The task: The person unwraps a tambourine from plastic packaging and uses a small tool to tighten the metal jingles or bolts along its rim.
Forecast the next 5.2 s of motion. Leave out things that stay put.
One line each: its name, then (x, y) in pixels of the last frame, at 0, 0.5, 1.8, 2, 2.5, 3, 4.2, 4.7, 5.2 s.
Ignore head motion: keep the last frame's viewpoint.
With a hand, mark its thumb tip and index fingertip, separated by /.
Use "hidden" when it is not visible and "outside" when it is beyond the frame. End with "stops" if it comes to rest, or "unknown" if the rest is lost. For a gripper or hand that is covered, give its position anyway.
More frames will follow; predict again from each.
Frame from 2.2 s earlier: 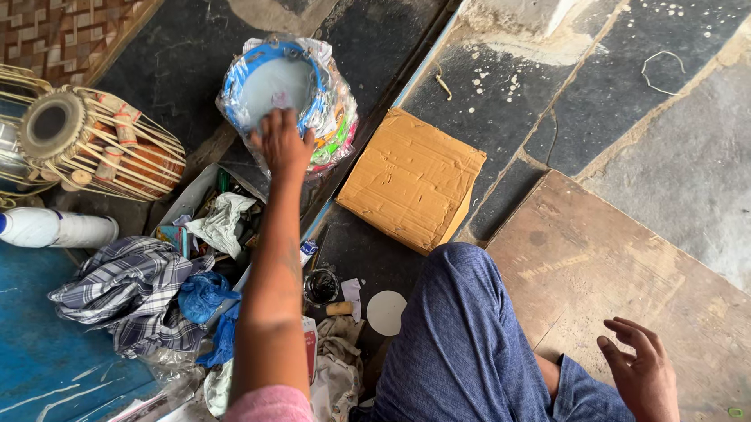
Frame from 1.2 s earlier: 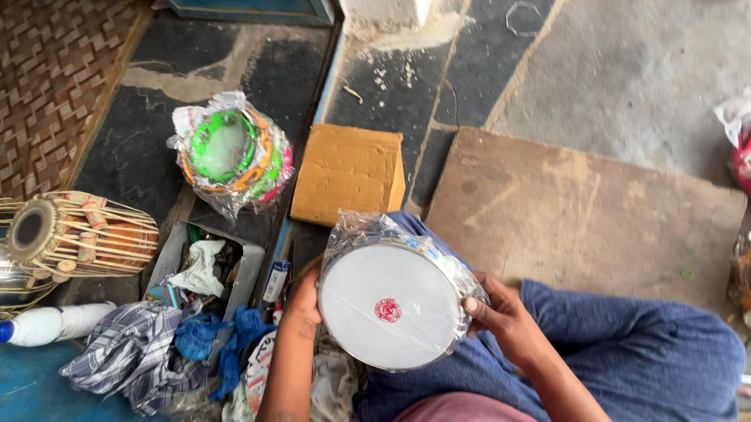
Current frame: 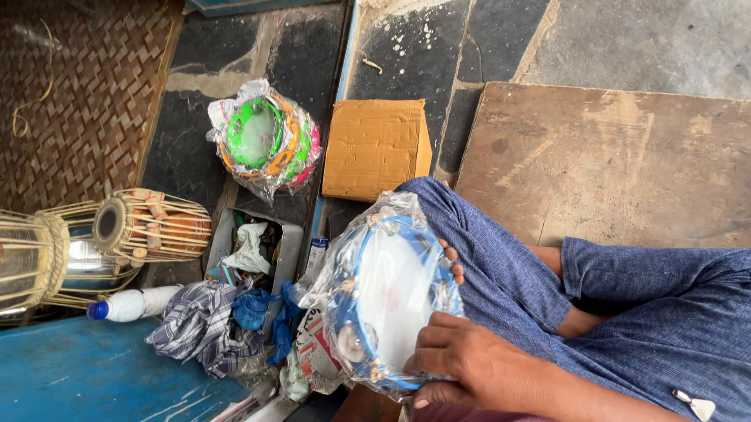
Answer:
blue tambourine with white head: (393, 299) (403, 284) (411, 226) (411, 232) (420, 245) (425, 240) (428, 242) (446, 260) (454, 292)
clear plastic bag: (381, 293) (404, 292) (463, 235) (450, 238) (445, 250) (445, 245) (448, 247) (454, 258) (459, 284)
left hand: (384, 282)/(426, 263) (414, 264)/(450, 246) (368, 270)/(392, 251) (370, 278)/(389, 262) (380, 291)/(406, 279) (383, 286)/(404, 276) (395, 290)/(426, 295) (354, 237)/(370, 235) (357, 230)/(360, 236)
right hand: (420, 411)/(409, 377) (502, 412)/(488, 394) (534, 296)/(546, 261) (500, 290)/(501, 286) (489, 280)/(494, 253) (498, 342)/(492, 310) (492, 250)/(492, 220) (495, 247)/(493, 229) (503, 266)/(501, 242)

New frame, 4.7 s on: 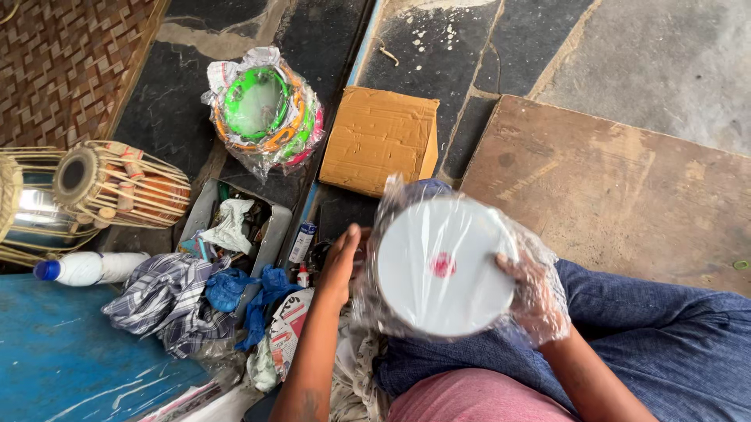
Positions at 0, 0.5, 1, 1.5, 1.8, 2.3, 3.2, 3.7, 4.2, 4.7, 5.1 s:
blue tambourine with white head: (445, 266) (448, 299) (457, 301) (461, 305) (460, 312) (467, 314) (488, 284) (530, 255) (550, 268) (591, 307) (599, 306)
clear plastic bag: (458, 265) (459, 292) (472, 289) (474, 296) (478, 300) (483, 298) (460, 273) (359, 257) (332, 246) stops
left hand: (352, 232)/(366, 232) (355, 225)/(358, 232) (384, 220)/(383, 223) (396, 231)/(397, 220) (421, 240)/(418, 240) (425, 251)/(421, 253) (370, 257)/(367, 234) (262, 259)/(259, 251) (357, 271)/(357, 236) (609, 338)/(652, 263) (614, 347)/(652, 270)
right hand: (497, 259)/(493, 241) (501, 278)/(498, 255) (510, 280)/(503, 254) (509, 280)/(500, 255) (514, 282)/(506, 257) (518, 284)/(509, 260) (553, 259)/(533, 249) (600, 256)/(577, 247) (621, 272)/(609, 256) (620, 295)/(596, 274) (640, 419)/(649, 409)

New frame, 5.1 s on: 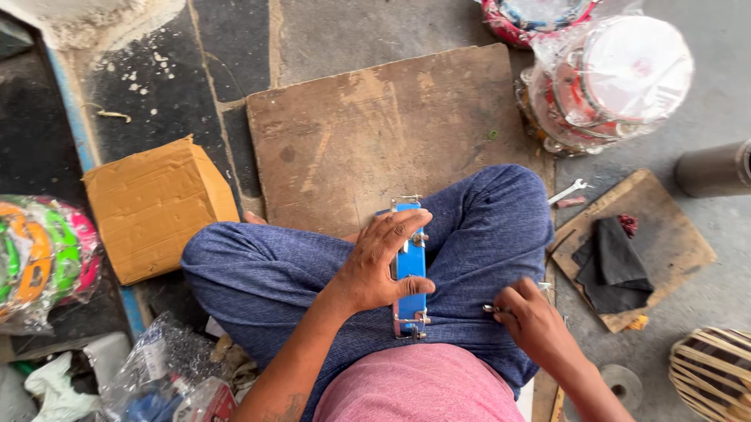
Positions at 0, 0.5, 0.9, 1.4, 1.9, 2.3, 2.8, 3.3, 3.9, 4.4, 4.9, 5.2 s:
small metal tuning key: (492, 308) (450, 251) (440, 245) (440, 244) (439, 252) (436, 250) (438, 257) (447, 274) (439, 268) (434, 273) (433, 275) (439, 279)
left hand: (435, 297)/(428, 216) (424, 258)/(418, 237) (422, 256)/(419, 242) (421, 252)/(418, 240) (416, 251)/(413, 243) (417, 252)/(417, 241) (418, 256)/(417, 247) (416, 213)/(411, 212) (410, 267)/(407, 258) (410, 275)/(406, 266) (413, 275)/(409, 268) (416, 278)/(412, 271)
right hand: (496, 315)/(498, 303) (461, 259)/(463, 250) (451, 254)/(455, 248) (447, 254)/(446, 233) (449, 240)/(455, 269) (443, 264)/(441, 238) (448, 248)/(451, 271) (458, 270)/(459, 295) (449, 278)/(436, 252) (446, 284)/(431, 256) (443, 289)/(433, 261) (448, 286)/(452, 279)

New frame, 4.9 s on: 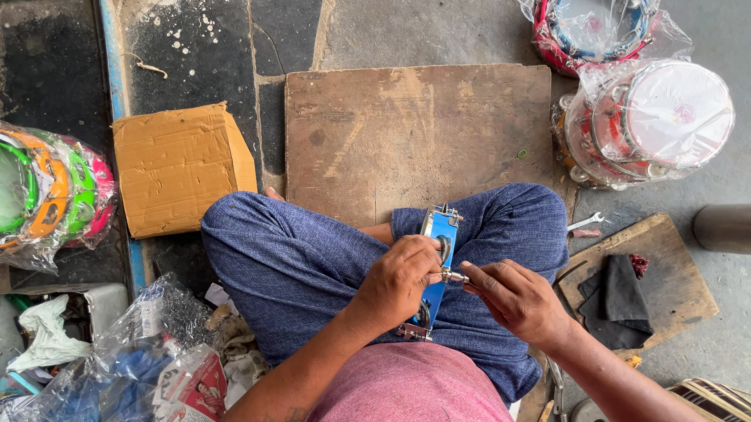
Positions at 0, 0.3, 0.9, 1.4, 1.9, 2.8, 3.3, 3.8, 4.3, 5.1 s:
small metal tuning key: (460, 278) (462, 282) (458, 286) (459, 288) (492, 307) (464, 281) (465, 290) (465, 290) (466, 291) (466, 304)
left hand: (440, 275)/(437, 266) (442, 277)/(440, 270) (439, 280)/(436, 273) (448, 293)/(438, 276) (444, 242)/(432, 239) (445, 280)/(440, 266) (448, 287)/(444, 275) (444, 285)/(440, 275) (447, 287)/(440, 274) (464, 236)/(451, 230)
right hand: (467, 293)/(463, 264) (470, 291)/(474, 284) (463, 306)/(466, 273) (473, 283)/(463, 307) (490, 318)/(485, 307) (467, 289)/(480, 280) (476, 284)/(479, 299) (471, 305)/(477, 293) (471, 313)/(474, 284) (481, 306)/(477, 328)

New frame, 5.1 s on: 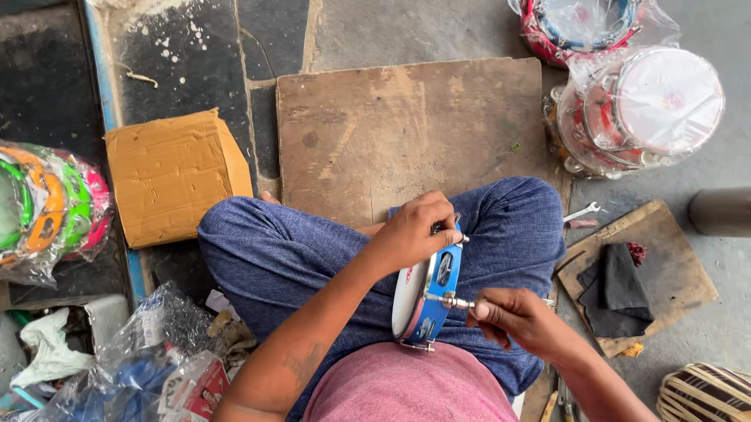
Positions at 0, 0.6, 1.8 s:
small metal tuning key: (465, 304) (460, 277) (462, 291)
left hand: (459, 236)/(446, 231) (441, 274)/(431, 265) (448, 287)/(442, 273)
right hand: (479, 306)/(477, 327) (466, 290)/(462, 266) (475, 299)/(470, 301)

